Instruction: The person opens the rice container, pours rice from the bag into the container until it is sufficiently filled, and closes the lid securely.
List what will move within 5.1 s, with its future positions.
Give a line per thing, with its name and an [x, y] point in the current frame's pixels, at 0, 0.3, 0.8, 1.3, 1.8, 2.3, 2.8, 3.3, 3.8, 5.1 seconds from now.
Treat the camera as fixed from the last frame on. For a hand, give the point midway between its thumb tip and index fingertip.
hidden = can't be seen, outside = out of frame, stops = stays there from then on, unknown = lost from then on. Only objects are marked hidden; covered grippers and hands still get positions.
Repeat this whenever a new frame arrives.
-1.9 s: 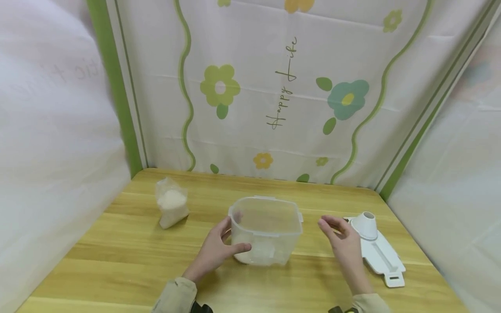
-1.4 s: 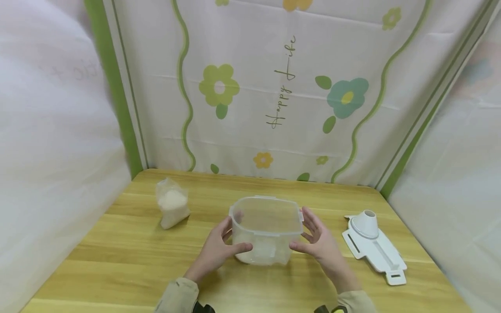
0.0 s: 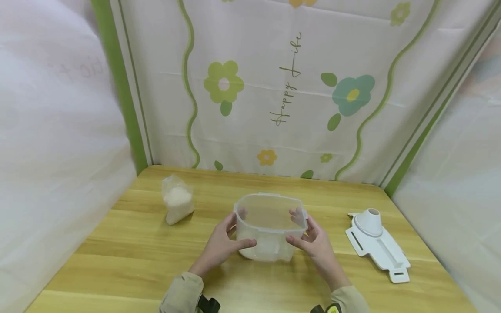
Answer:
left hand: [249, 227] [250, 227] [191, 195] [157, 185] [156, 190] [160, 193] [164, 194] [171, 197] [172, 198] [177, 203]

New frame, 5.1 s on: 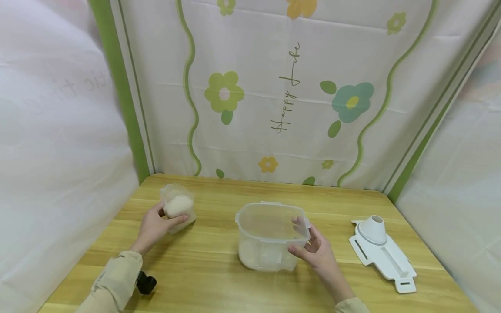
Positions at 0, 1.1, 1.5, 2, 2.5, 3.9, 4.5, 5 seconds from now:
clear plastic rice bag: [179, 208] [179, 208] [183, 204] [193, 200] [199, 197] [234, 201] [250, 204] [254, 205]
left hand: [178, 212] [179, 209] [184, 207] [195, 205] [202, 199] [232, 208] [238, 209] [240, 207]

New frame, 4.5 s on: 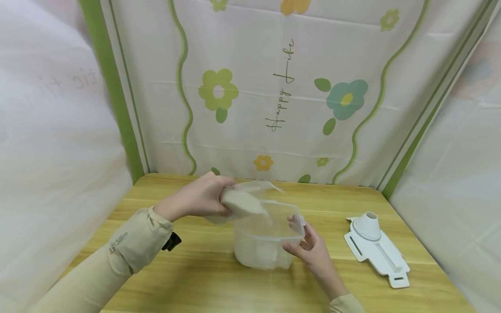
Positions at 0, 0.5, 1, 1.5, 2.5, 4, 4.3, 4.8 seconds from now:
clear plastic rice bag: [244, 203] [249, 204] [252, 207] [253, 210] [256, 215] [262, 219] stops
left hand: [233, 208] [235, 206] [237, 207] [236, 204] [237, 203] [254, 206] stops

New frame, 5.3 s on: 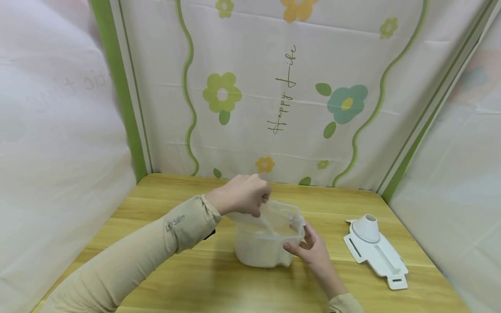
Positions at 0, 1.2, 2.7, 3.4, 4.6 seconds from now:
clear plastic rice bag: [265, 218] [270, 213] [272, 210] [274, 208] [277, 205]
left hand: [258, 209] [253, 208] [256, 193] [250, 198] [255, 188]

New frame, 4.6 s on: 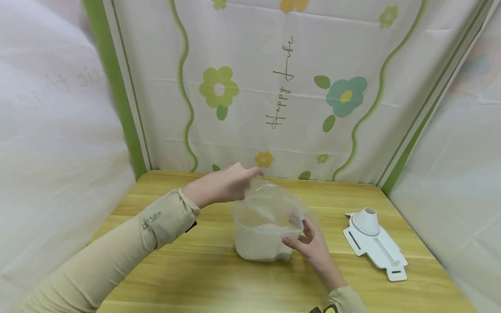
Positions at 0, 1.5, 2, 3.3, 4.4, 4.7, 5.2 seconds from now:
clear plastic rice bag: [275, 201] [270, 195] [271, 195] [253, 188] [225, 186] [218, 188] [201, 189]
left hand: [253, 184] [252, 183] [254, 185] [228, 186] [209, 197] [205, 200] [190, 202]

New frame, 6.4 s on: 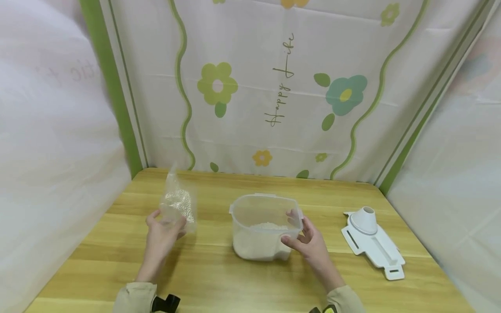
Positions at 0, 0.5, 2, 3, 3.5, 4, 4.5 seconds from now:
clear plastic rice bag: [178, 203] [181, 212] [188, 216] stops
left hand: [168, 217] [168, 221] [197, 217] [227, 230] [239, 226] stops

